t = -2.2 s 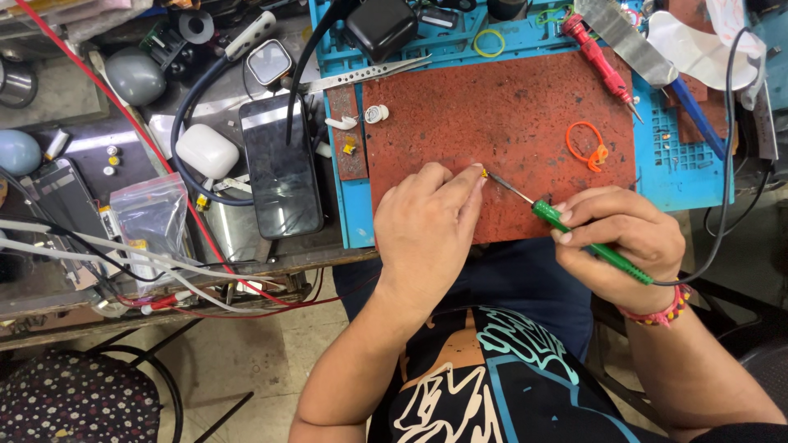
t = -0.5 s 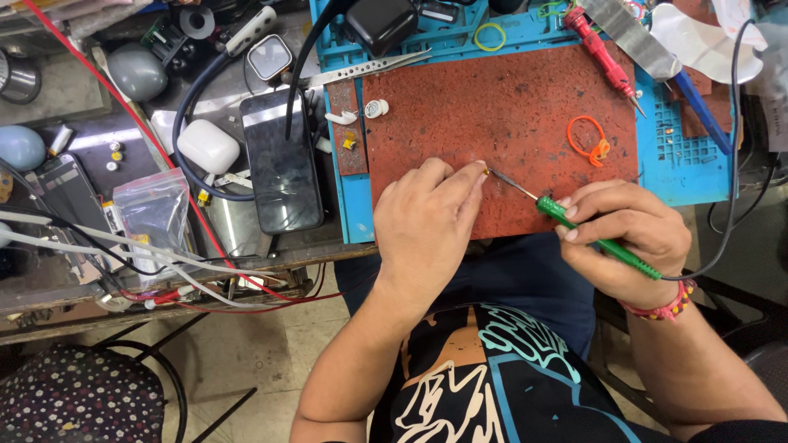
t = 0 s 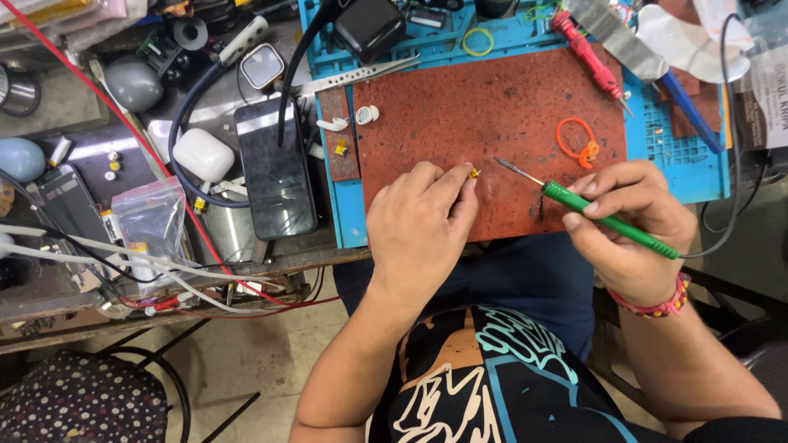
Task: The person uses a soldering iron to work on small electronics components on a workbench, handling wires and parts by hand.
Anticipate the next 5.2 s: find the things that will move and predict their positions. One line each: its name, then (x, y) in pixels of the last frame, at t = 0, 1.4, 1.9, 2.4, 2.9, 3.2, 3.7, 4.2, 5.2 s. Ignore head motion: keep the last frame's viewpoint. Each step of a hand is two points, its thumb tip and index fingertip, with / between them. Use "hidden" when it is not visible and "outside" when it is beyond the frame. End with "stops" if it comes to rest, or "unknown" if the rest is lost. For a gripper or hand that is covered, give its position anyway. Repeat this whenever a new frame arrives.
green soldering iron: (586, 207) (415, 81) (523, 91) (571, 216) (559, 222) (556, 223) (547, 227) (550, 230) (580, 218)
right hand: (570, 217)/(591, 220) (421, 91)/(420, 77) (526, 105)/(531, 82) (558, 221)/(574, 220) (549, 228)/(563, 226) (543, 232)/(555, 228) (537, 243)/(543, 249) (540, 246)/(543, 252) (559, 227)/(575, 236)

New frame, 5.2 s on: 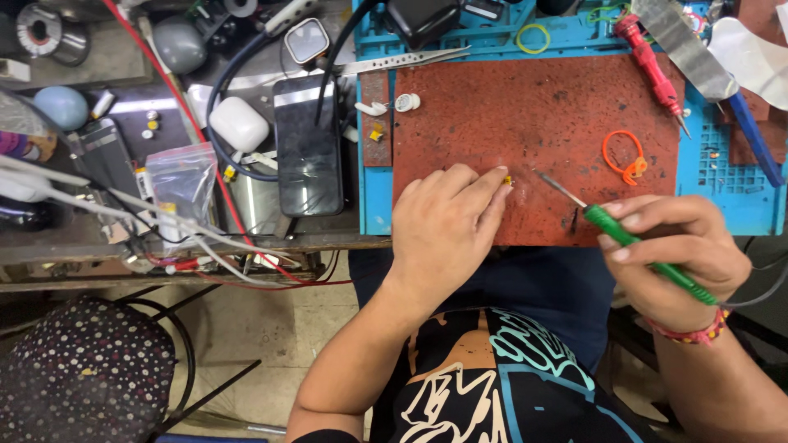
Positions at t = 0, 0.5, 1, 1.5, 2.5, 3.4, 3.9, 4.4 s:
green soldering iron: (623, 235) (657, 219) (658, 196) (619, 165) (608, 185) (665, 223) (608, 220) (619, 207)
tiny yellow-taped battery: (507, 180) (504, 183) (504, 183) (504, 183) hidden (515, 217) (544, 228) hidden
opened white earbud with wired cap: (389, 106) (389, 106) (397, 101) (457, 125) (437, 119) stops
left hand: (507, 191)/(505, 169) (381, 129)/(365, 92) (388, 122)/(384, 108) (472, 172)/(477, 142) (485, 213)/(487, 190) (498, 225)/(521, 216) (529, 233)/(549, 227) (531, 225)/(543, 220)
right hand: (598, 242)/(616, 253) (640, 227)/(670, 233) (657, 228)/(655, 210) (586, 198)/(600, 178) (609, 218)/(604, 199) (630, 252)/(649, 244) (563, 242)/(589, 239) (580, 249)/(608, 231)

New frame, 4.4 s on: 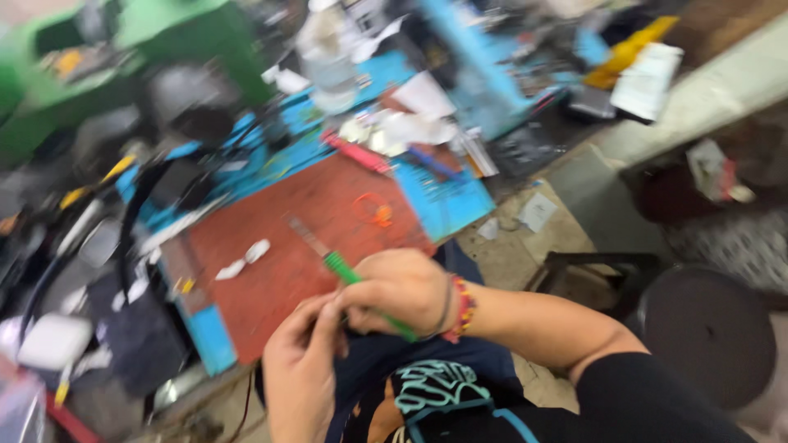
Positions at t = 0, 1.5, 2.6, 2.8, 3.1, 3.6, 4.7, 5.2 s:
green soldering iron: (350, 277) (392, 261) (386, 275) (385, 279) (386, 279) (389, 279) (387, 277) (386, 268)
left hand: (337, 310)/(349, 300) (295, 295)/(293, 276) stops
right hand: (350, 315)/(345, 297) (386, 268)/(384, 261) (376, 280)/(384, 276) (379, 287)/(381, 281) (381, 288)/(382, 282) (384, 285)/(385, 285) (381, 285)/(382, 282) (377, 274)/(387, 268)

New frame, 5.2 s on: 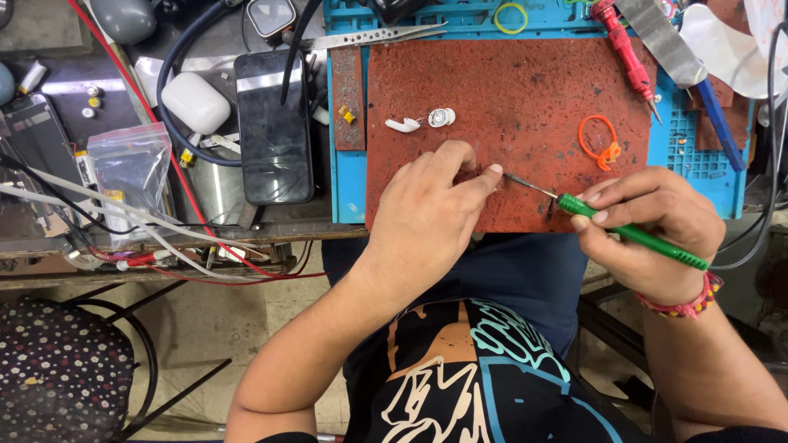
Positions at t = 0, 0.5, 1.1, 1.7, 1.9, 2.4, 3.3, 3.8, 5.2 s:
green soldering iron: (601, 218) (606, 214) (494, 66) (452, 64) (453, 59) (458, 59) (612, 212) (602, 224) (590, 232)
right hand: (577, 216)/(607, 219) (584, 210)/(612, 214) (501, 74)/(507, 58) (450, 70)/(450, 57) (450, 68)/(451, 57) (458, 64)/(461, 51) (593, 215)/(613, 210) (582, 231)/(600, 227) (577, 243)/(590, 239)

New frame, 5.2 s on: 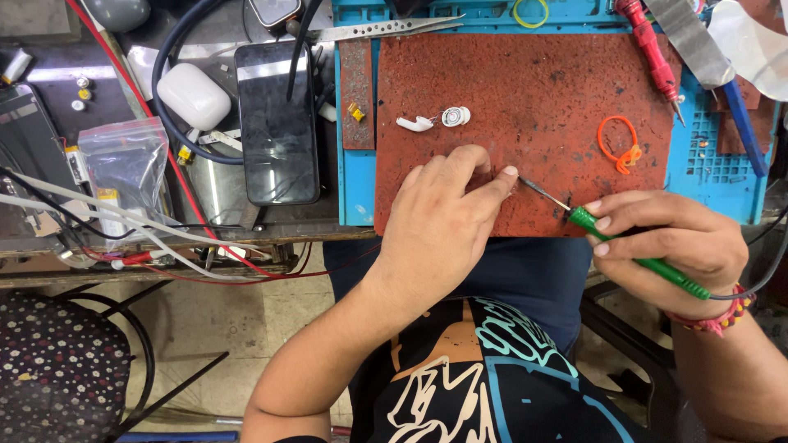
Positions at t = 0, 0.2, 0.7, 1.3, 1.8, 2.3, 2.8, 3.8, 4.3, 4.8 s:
green soldering iron: (609, 235) (614, 232) (635, 222) (637, 209) (615, 234) (611, 236) (613, 237) (675, 146) (475, 50) (471, 60)
right hand: (594, 245)/(609, 242) (594, 244)/(612, 236) (610, 226)/(634, 223) (617, 207)/(644, 207) (593, 238)/(611, 239) (593, 242)/(605, 240) (596, 245)/(610, 242) (647, 161)/(675, 142) (471, 61)/(472, 44) (466, 71)/(465, 54)

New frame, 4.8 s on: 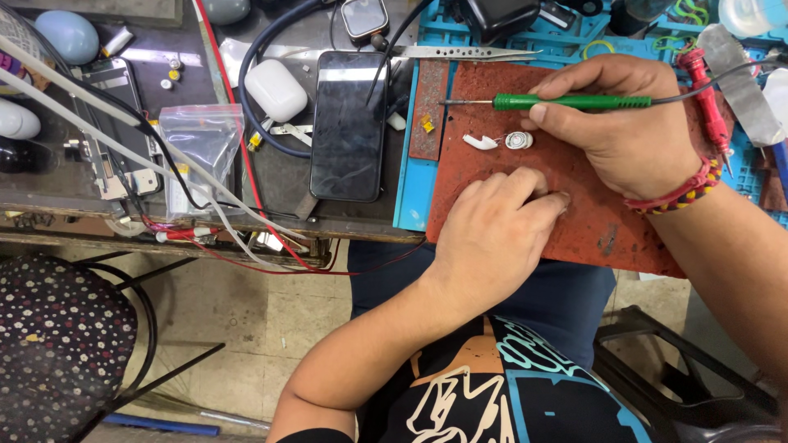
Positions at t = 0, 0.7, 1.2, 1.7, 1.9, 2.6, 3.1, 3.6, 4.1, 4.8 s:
green soldering iron: (547, 102) (714, 235) (674, 266) (667, 274) (660, 279) (658, 280) (702, 168) (542, 83) (542, 83) (664, 134)
right hand: (539, 111)/(543, 96) (708, 243)/(733, 229) (664, 270)/(687, 269) (654, 276)/(676, 280) (645, 284)/(670, 288) (645, 288)/(668, 291) (696, 184)/(729, 166) (540, 90)/(551, 77) (541, 88)/(554, 80) (661, 149)/(685, 129)

